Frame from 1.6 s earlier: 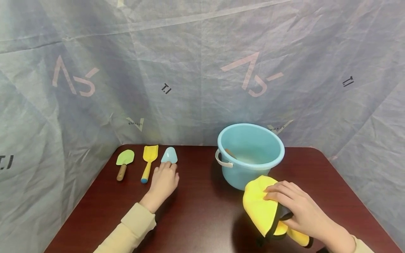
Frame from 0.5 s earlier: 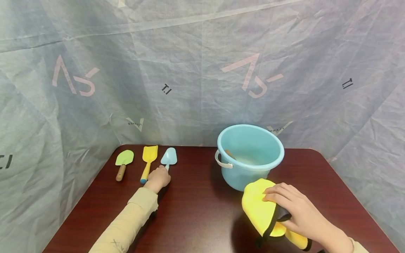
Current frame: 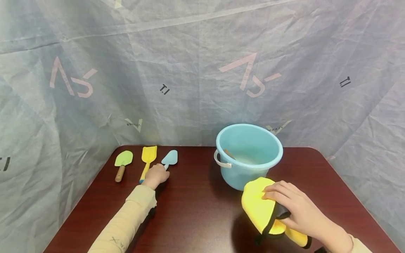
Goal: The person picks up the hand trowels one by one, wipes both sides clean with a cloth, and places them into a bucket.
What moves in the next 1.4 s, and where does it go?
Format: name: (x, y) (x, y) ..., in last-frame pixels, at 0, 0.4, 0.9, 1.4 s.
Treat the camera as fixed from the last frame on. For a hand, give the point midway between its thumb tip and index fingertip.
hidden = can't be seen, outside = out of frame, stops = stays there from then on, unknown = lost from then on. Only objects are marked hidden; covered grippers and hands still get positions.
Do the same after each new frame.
yellow cloth with black trim: (268, 209) (269, 208) (271, 202) (271, 198)
light blue trowel: (168, 163) (168, 163) (171, 162) (177, 164)
right hand: (275, 206) (277, 204) (280, 199) (279, 194)

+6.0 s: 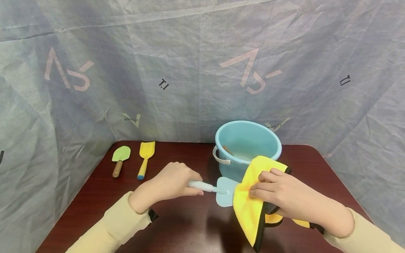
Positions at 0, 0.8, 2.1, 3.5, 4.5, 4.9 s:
yellow cloth with black trim: (258, 198) (266, 200) (260, 195) (245, 199) (250, 197) (256, 194)
left hand: (200, 192) (192, 193) (200, 194) (208, 198) (200, 192) (192, 188)
right hand: (258, 204) (268, 203) (261, 188) (244, 203) (252, 202) (257, 201)

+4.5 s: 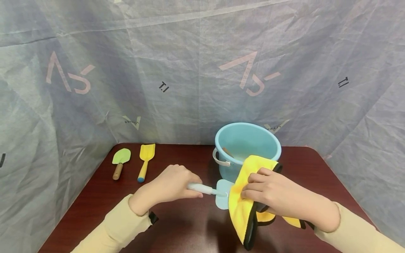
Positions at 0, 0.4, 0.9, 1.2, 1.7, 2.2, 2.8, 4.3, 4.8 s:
yellow cloth with black trim: (250, 198) (255, 196) (262, 195) (266, 196) (272, 198) (275, 189) (255, 184) (236, 200) (237, 202)
light blue trowel: (218, 193) (215, 190) (212, 189) (210, 188) (204, 187) (205, 188) (214, 191) (212, 195) (214, 196)
left hand: (200, 194) (192, 190) (188, 189) (184, 189) (178, 189) (181, 189) (191, 191) (198, 194) (198, 195)
right hand: (252, 204) (256, 202) (263, 200) (267, 199) (272, 197) (276, 192) (251, 184) (235, 203) (236, 205)

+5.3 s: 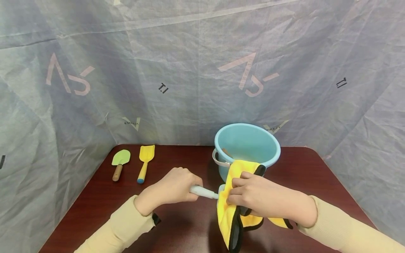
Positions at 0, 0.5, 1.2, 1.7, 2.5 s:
yellow cloth with black trim: (237, 202) (242, 201) (252, 196) (258, 195) (269, 199)
light blue trowel: (216, 196) (217, 195) (212, 191) (210, 189) (205, 185)
left hand: (195, 194) (194, 192) (188, 189) (186, 188) (180, 186)
right hand: (239, 205) (244, 204) (252, 203) (259, 199) (268, 202)

